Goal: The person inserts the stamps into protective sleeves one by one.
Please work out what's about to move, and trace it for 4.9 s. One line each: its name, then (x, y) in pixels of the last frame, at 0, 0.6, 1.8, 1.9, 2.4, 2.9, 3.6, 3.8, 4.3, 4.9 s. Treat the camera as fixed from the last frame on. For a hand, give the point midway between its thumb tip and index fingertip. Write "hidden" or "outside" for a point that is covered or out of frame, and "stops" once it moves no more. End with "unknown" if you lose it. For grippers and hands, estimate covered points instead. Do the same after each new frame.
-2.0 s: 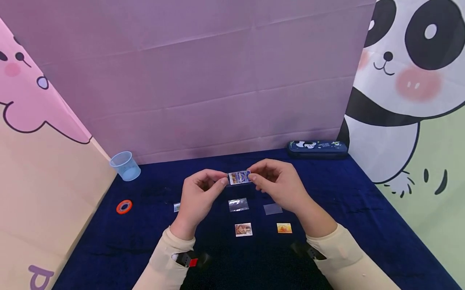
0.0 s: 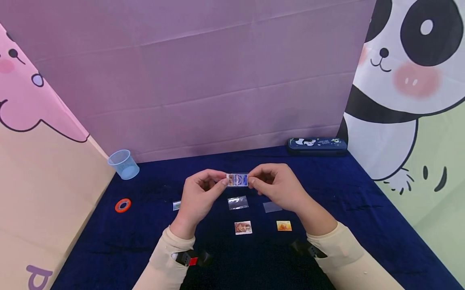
blue stamp in clear sleeve: (237, 180) (236, 180) (209, 171) (208, 170) (207, 177) (208, 186) (210, 196) (210, 197) stops
left hand: (237, 178) (236, 178) (212, 169) (212, 169) (211, 175) (213, 182) (215, 191) (214, 192) (213, 195) (213, 196)
right hand: (257, 179) (257, 178) (248, 199) (248, 201) (250, 209) (251, 216) (252, 225) (252, 226) (254, 226) (256, 223)

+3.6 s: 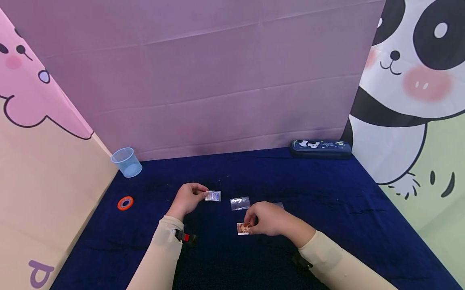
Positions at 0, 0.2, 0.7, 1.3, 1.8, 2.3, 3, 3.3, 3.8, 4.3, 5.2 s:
brown and white stamp: (246, 229) (246, 229) (246, 229) (247, 229) (248, 225) (253, 207) (262, 183) (268, 174) (274, 169) stops
clear plastic sleeve: (240, 204) (240, 204) (240, 204) (240, 204) (240, 204) (240, 204) (240, 204) (241, 204) (241, 205) (240, 206) (234, 178)
left hand: (218, 191) (217, 192) (216, 195) (216, 196) (215, 196) (222, 192) (241, 195) (245, 197) (246, 202) (244, 203) (238, 175)
right hand: (255, 226) (255, 227) (257, 227) (259, 225) (261, 221) (265, 202) (273, 179) (280, 171) (285, 166) stops

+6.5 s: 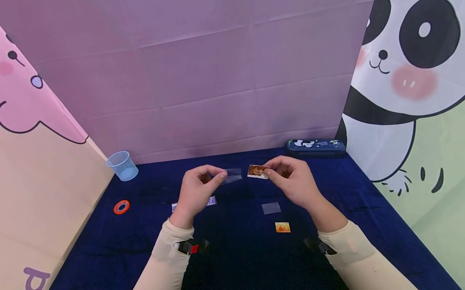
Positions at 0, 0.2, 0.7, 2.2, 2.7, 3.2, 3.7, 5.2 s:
brown and white stamp: (258, 172) (257, 172) (256, 172) (251, 180) (250, 181) (251, 181) (250, 181) (246, 180)
right hand: (273, 168) (273, 169) (272, 169) (264, 176) stops

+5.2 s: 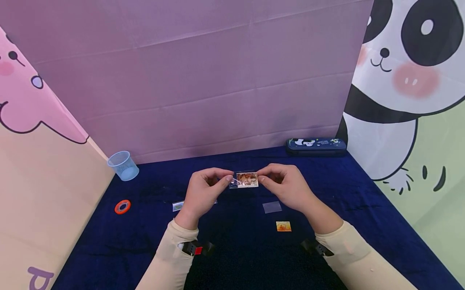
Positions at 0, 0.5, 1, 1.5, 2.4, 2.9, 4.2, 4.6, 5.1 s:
brown and white stamp: (247, 180) (246, 181) (247, 181) (247, 180) (246, 182) (246, 183) (241, 179) (237, 176) (236, 179)
right hand: (266, 176) (264, 178) (265, 178) (265, 178) (265, 180) (265, 181) (265, 179) (276, 188) (286, 197)

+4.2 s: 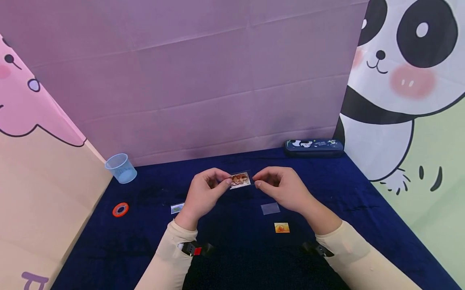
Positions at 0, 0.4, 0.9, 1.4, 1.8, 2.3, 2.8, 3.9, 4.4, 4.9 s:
brown and white stamp: (239, 180) (235, 179) (233, 181) (233, 186) (236, 189) (242, 196) (243, 199) (242, 202) stops
clear plastic sleeve: (240, 180) (236, 179) (235, 180) (235, 185) (238, 188) (244, 196) (244, 199) (244, 202) stops
left hand: (240, 179) (237, 177) (236, 178) (237, 182) (239, 185) (243, 191) (244, 193) (245, 197) stops
right hand: (263, 180) (274, 190) (284, 199) (286, 205) (287, 208) (289, 215) (290, 219) (290, 225) stops

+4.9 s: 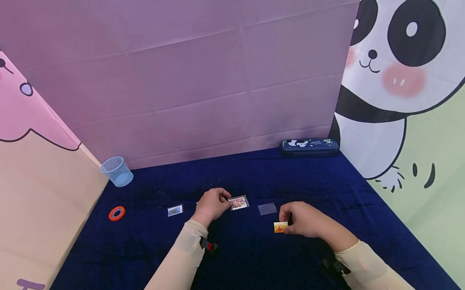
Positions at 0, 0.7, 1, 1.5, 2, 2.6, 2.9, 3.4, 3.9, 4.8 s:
yellow-orange stamp: (280, 227) (281, 208) (286, 195) (296, 182) (296, 183) (293, 185) (294, 185) (284, 183) (260, 164) (253, 165)
clear plastic sleeve: (267, 209) (267, 209) (267, 209) (267, 209) (270, 208) (269, 209) (267, 198) (239, 171) (231, 172) (231, 170)
left hand: (241, 198) (244, 196) (253, 197) (271, 202) (277, 203) (277, 208) (273, 197) (247, 172) (237, 171) (235, 172)
right hand: (290, 225) (289, 206) (295, 193) (307, 179) (306, 180) (304, 181) (302, 183) (292, 179) (271, 161) (264, 162)

